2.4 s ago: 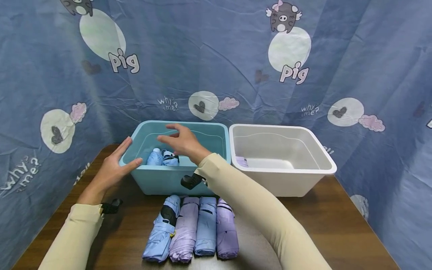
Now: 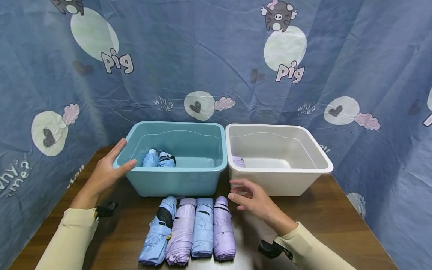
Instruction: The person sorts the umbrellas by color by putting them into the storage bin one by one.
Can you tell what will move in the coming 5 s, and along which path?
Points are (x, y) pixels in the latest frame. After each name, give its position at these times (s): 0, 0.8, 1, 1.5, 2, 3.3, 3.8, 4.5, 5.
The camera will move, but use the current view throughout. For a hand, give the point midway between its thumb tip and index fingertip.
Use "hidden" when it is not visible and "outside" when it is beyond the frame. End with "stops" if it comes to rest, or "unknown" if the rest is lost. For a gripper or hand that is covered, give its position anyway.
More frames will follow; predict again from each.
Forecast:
purple folded umbrella: (223, 229) (223, 229) (223, 229) (224, 232) (225, 230) (244, 221) (257, 213) (266, 171) (268, 147)
right hand: (223, 189) (219, 206) (218, 208) (209, 214) (210, 216) (230, 207) (240, 198) (252, 159) (258, 134)

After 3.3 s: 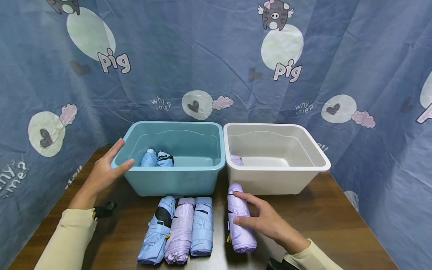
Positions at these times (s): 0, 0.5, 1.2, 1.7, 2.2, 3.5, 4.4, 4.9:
purple folded umbrella: (240, 219) (251, 211) (261, 170) (264, 146) (262, 138) (259, 153) (250, 160) (250, 160)
right hand: (228, 205) (238, 197) (250, 158) (255, 133) (254, 127) (247, 153) (249, 148) (249, 144)

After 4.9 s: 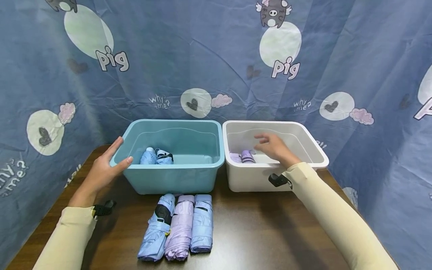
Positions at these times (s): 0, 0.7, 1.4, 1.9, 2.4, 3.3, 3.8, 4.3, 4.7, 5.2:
light blue folded umbrella: (202, 223) (202, 223) (202, 223) (202, 223) (202, 223) (204, 227) (207, 224) (214, 222) (213, 220) (203, 205)
right hand: (248, 142) (243, 144) (225, 165) (208, 191) (202, 202) (192, 211) (193, 212) (203, 207) (200, 206) (191, 189)

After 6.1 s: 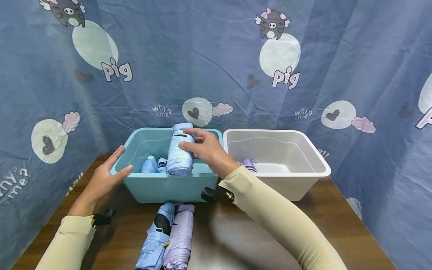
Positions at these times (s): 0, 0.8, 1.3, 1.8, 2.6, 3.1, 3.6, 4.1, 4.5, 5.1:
light blue folded umbrella: (180, 151) (181, 151) (183, 156) (185, 160) (180, 167) stops
right hand: (175, 137) (177, 140) (177, 147) (178, 155) (173, 147) (173, 148) (182, 151) (186, 171) (187, 193) (184, 207)

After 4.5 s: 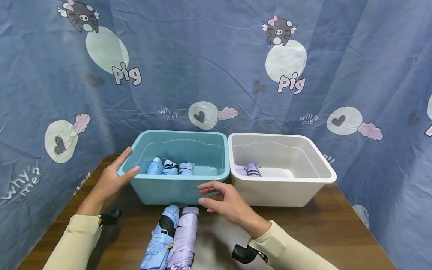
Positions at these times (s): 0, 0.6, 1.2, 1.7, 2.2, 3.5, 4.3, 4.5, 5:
pale lilac folded umbrella: (184, 240) (184, 240) (184, 240) (182, 241) (183, 241) (203, 233) (228, 227) (238, 224) (258, 190)
right hand: (193, 194) (189, 209) (184, 220) (174, 221) (172, 226) (192, 216) (216, 209) (225, 204) (247, 177)

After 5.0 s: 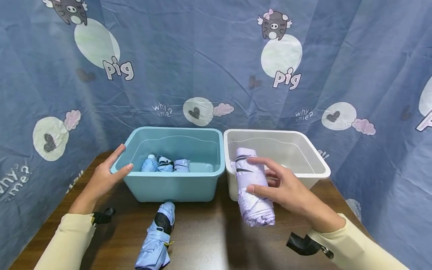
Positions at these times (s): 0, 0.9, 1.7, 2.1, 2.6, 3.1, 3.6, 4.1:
pale lilac folded umbrella: (253, 187) (273, 146) (275, 153) (275, 156) (275, 160) (274, 161) (265, 166) (265, 166)
right hand: (241, 174) (265, 134) (267, 144) (265, 149) (264, 159) (264, 162) (265, 155) (265, 149)

